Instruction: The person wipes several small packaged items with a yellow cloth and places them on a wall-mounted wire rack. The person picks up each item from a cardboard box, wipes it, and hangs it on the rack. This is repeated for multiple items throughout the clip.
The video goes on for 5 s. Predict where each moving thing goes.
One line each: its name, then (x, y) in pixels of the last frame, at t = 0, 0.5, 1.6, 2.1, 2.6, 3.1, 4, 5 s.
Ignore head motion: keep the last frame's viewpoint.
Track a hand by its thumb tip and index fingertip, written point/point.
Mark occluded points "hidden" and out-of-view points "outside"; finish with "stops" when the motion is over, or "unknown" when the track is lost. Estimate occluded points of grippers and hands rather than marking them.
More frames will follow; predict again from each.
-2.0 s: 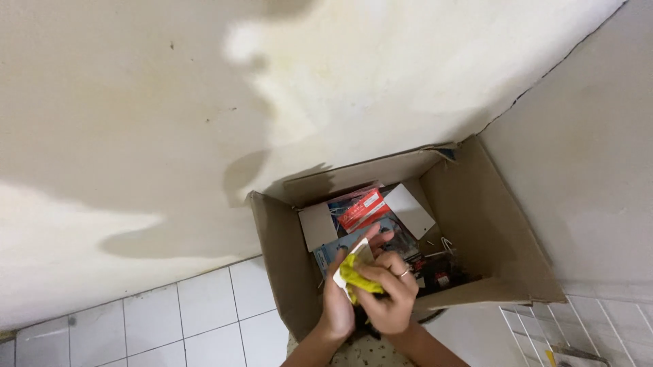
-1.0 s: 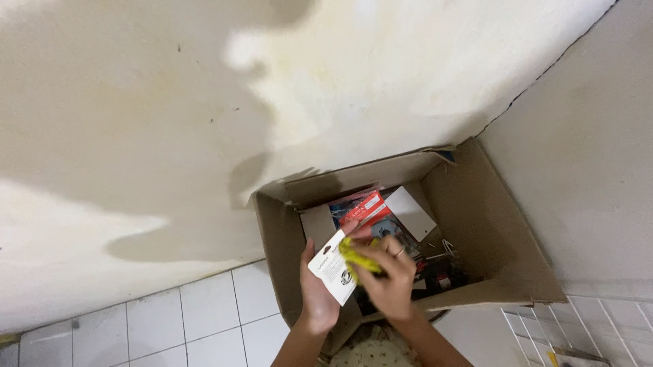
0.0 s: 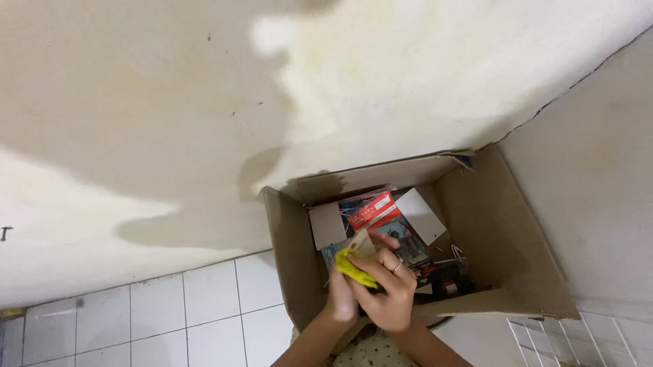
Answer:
white carded blister pack: (354, 252) (326, 260) (321, 253) (341, 266) (337, 273) (330, 267) (335, 268) (370, 267)
yellow and grey cloth: (353, 268) (371, 262) (346, 291) (366, 266) (352, 263) (355, 269) (352, 252) (365, 256)
left hand: (348, 245)/(379, 236) (301, 233)/(336, 228) (291, 233)/(329, 220) (334, 246)/(374, 237) (319, 249)/(354, 250) (309, 254)/(351, 228) (310, 251)/(351, 239) (377, 241)/(398, 241)
right hand: (350, 277)/(353, 257) (362, 266)/(368, 256) (344, 293)/(345, 280) (358, 268)/(363, 259) (347, 264)/(352, 255) (357, 260)/(361, 259) (346, 250)/(350, 244) (403, 289)/(404, 272)

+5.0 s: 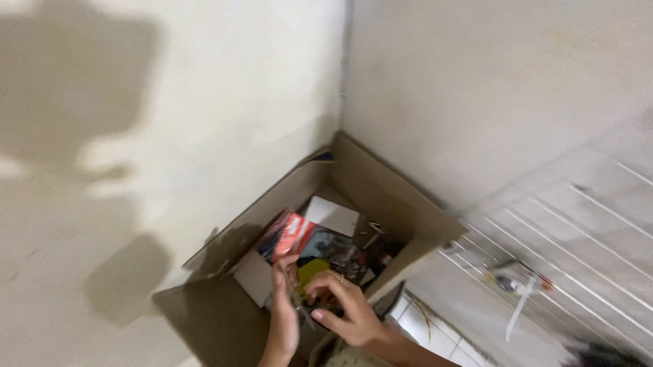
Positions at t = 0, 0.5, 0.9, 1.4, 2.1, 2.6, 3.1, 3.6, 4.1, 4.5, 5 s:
white carded blister pack: (296, 298) (424, 314) (464, 351) (477, 317) (500, 280) (502, 270) stops
yellow and grey cloth: (311, 273) (311, 273) (311, 273) (311, 273) (311, 273) (311, 273) (311, 273) (311, 273) (307, 268) (306, 221) (289, 231)
left hand: (277, 278)/(301, 261) (435, 296)/(437, 293) (477, 334)/(483, 335) (480, 305)/(489, 309) (511, 265)/(515, 262) (430, 227)/(434, 222) (277, 233)/(275, 229) (284, 273)/(282, 256) (283, 261)/(277, 258) (261, 254)/(252, 235) (262, 233)/(277, 240)
right hand: (313, 309)/(309, 292) (446, 304)/(445, 298) (496, 356)/(498, 352) (508, 324)/(511, 321) (539, 280)/(547, 279) (591, 345)/(596, 351) (301, 273)/(299, 270) (302, 281)/(311, 279) (293, 235)/(282, 226) (322, 176)/(322, 170) (291, 227)/(292, 223)

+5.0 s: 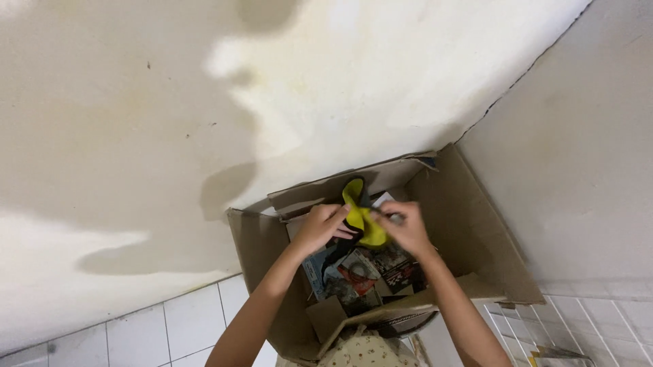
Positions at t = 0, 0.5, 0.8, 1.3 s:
yellow and grey cloth: (361, 218) (362, 226) (348, 232) (384, 229)
left hand: (347, 209)/(352, 221) (362, 221)/(355, 206) (361, 220)/(357, 209) (367, 243)/(361, 225)
right hand: (374, 217)/(377, 214) (369, 215)/(376, 204) (375, 216)/(393, 222) (400, 206)/(413, 195)

